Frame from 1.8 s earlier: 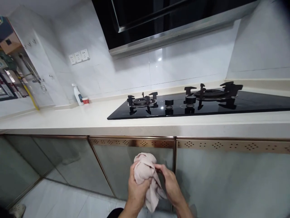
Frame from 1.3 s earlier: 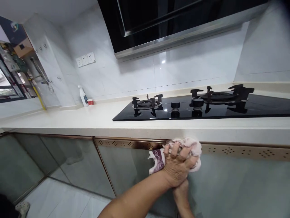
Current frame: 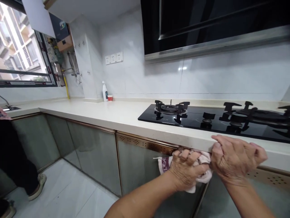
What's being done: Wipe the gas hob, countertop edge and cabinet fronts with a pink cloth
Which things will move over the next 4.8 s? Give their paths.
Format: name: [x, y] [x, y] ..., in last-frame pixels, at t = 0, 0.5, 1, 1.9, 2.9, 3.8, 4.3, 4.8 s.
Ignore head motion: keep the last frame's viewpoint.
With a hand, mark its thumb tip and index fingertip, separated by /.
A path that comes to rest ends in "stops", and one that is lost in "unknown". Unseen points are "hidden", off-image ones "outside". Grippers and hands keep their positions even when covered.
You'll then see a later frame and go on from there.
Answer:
pink cloth: [193, 167] [114, 143] [159, 168] [127, 165] [145, 156] [119, 164] [151, 154] [167, 182]
left hand: [198, 176]/[206, 168] [119, 145]/[118, 139] [168, 181]/[171, 172] [127, 166]/[120, 160] [155, 164]/[151, 155] [121, 164]/[116, 158] [160, 162]/[162, 157] [179, 198]/[182, 201]
right hand: [214, 145]/[212, 136] [213, 144]/[211, 137] [214, 144]/[212, 138] [220, 146]/[217, 137] [217, 146]/[216, 138] [220, 146]/[217, 137] [221, 145]/[217, 137] unknown

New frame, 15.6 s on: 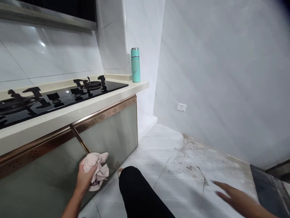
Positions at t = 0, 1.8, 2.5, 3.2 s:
pink cloth: [96, 168] [124, 90] [35, 120] [120, 91]
left hand: [96, 164]/[88, 159] [42, 132]/[32, 127] [27, 138]/[28, 134] [36, 132]/[34, 129]
right hand: [198, 179]/[197, 174] [122, 87]/[125, 87] [18, 127]/[26, 118] [117, 89]/[120, 87]

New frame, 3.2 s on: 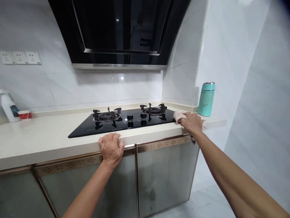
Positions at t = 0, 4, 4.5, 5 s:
pink cloth: [185, 120] [47, 181] [158, 151] [92, 168]
left hand: [121, 139]/[120, 136] [65, 178]/[64, 164] [167, 161]/[171, 152] [96, 172]/[98, 164]
right hand: [182, 118]/[184, 115] [152, 124]/[151, 123] stops

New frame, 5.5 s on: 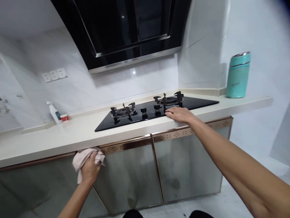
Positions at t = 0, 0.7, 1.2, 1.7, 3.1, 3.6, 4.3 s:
pink cloth: [87, 160] [170, 157] [144, 136] [55, 150] [147, 123] [149, 123] [219, 107]
left hand: [99, 160]/[98, 152] [173, 158]/[172, 146] [144, 138]/[143, 129] [60, 151]/[55, 144] [125, 113]/[125, 113] [126, 122]/[127, 121] [126, 121]/[125, 121]
right hand: [166, 113]/[165, 112] [167, 112]/[165, 111] [168, 112]/[165, 112] [168, 112]/[166, 112] [167, 110]/[166, 111] [130, 131]/[132, 122] [213, 97]/[216, 92]

